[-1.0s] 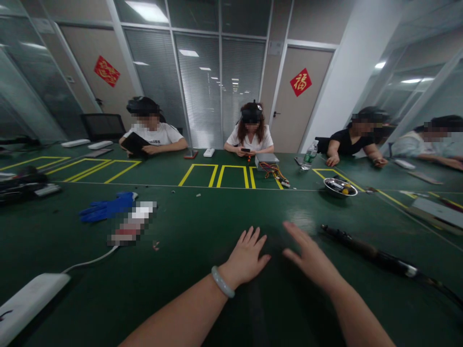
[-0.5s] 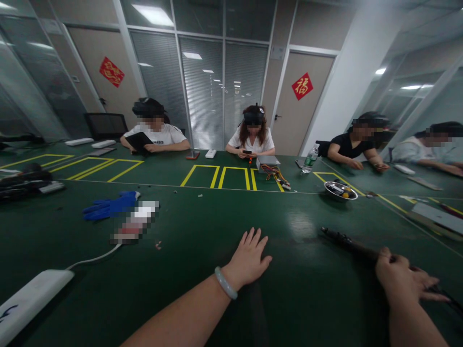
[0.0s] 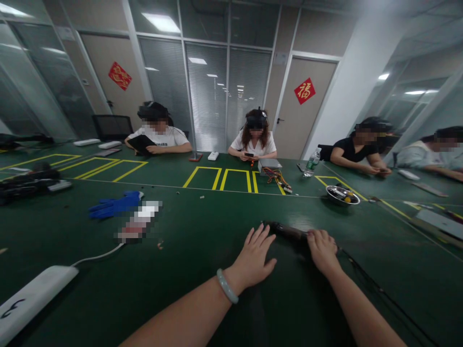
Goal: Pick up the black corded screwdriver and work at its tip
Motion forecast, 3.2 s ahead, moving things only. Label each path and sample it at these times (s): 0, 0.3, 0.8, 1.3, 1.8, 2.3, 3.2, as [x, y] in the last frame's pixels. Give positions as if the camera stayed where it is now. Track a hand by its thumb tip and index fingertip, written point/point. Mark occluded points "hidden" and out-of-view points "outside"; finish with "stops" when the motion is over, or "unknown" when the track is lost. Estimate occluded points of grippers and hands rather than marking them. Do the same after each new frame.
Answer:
black corded electric screwdriver: [298, 236] [241, 243] [237, 242] stops
left hand: [277, 261]/[277, 236] [268, 255]/[269, 232] [272, 255]/[270, 237] [267, 258]/[267, 246] [270, 259]/[277, 252] [270, 258]/[277, 254] [275, 255]/[276, 253]
right hand: [302, 236]/[298, 234] [260, 244]/[258, 234] [298, 278]/[297, 268] [302, 257]/[295, 254] [290, 256]/[287, 256] [286, 257]/[284, 259] [283, 257]/[281, 259]

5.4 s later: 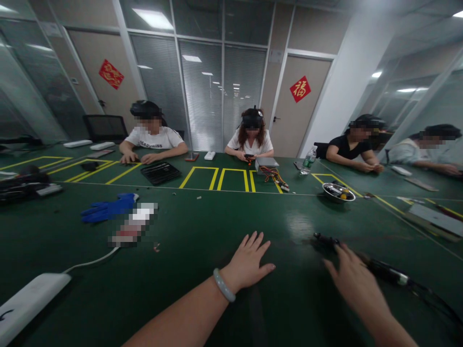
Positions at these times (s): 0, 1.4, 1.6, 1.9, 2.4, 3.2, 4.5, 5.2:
black corded electric screwdriver: [359, 258] hidden hidden [250, 242] [235, 241] stops

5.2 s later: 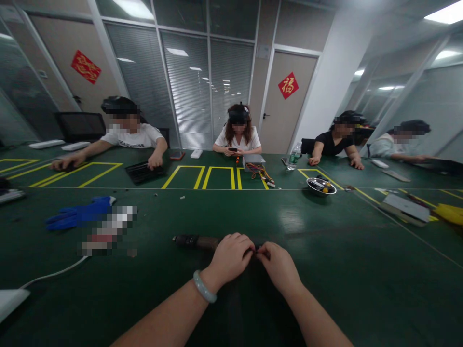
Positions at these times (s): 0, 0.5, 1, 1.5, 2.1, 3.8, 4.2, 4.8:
black corded electric screwdriver: [213, 244] [210, 243] [211, 244] [209, 244] [208, 244] [337, 255] [337, 255] [287, 248]
left hand: [252, 252]/[254, 252] [253, 254]/[254, 252] [253, 254]/[253, 254] [254, 253]/[253, 253] [251, 254]/[254, 252] [252, 266]/[254, 240] [249, 269]/[254, 242] [253, 265]/[254, 240]
right hand: [262, 254]/[259, 256] [261, 254]/[259, 253] [260, 256]/[260, 254] [261, 254]/[261, 258] [259, 254]/[256, 257] [262, 254]/[261, 234] [222, 277]/[216, 253] unknown

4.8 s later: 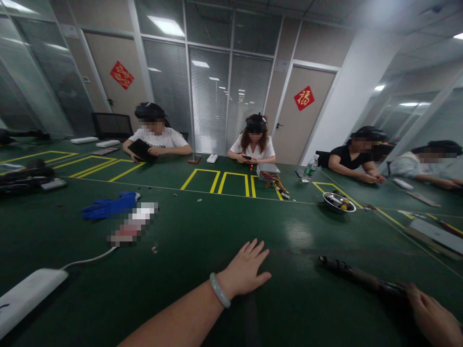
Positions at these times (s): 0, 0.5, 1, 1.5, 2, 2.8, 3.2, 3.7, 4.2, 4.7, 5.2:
black corded electric screwdriver: [307, 265] [274, 257] [230, 255] [228, 254] stops
left hand: [272, 277]/[272, 251] [277, 274]/[287, 256] [267, 267]/[273, 243] [267, 263]/[270, 253] [262, 263]/[274, 254] [262, 265]/[270, 260] [267, 266]/[269, 261] [267, 263]/[268, 262] stops

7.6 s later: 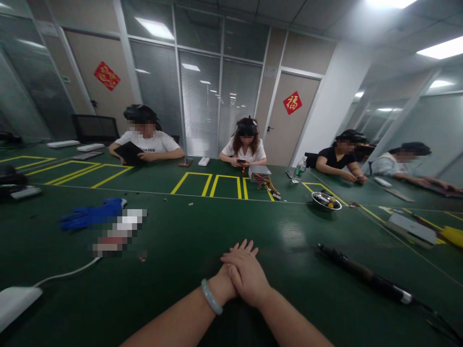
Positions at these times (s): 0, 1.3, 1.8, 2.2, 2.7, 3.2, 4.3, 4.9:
black corded electric screwdriver: [361, 273] [361, 273] [307, 265] [267, 258] [220, 251] [219, 251] stops
left hand: [250, 268]/[260, 250] [263, 273]/[261, 249] unknown
right hand: [232, 269]/[222, 259] [345, 245]/[348, 240] unknown

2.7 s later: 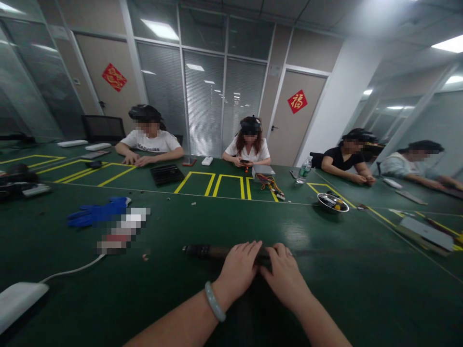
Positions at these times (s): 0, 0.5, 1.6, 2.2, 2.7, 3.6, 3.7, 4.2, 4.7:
left hand: [255, 263]/[264, 245] [259, 263]/[262, 257] stops
right hand: [265, 266]/[264, 252] [289, 280]/[286, 281] [273, 264]/[270, 264] [272, 264]/[268, 264] [272, 265]/[268, 265] [270, 264]/[266, 266] [270, 264]/[266, 265] [269, 263]/[265, 263] [267, 262]/[266, 264]

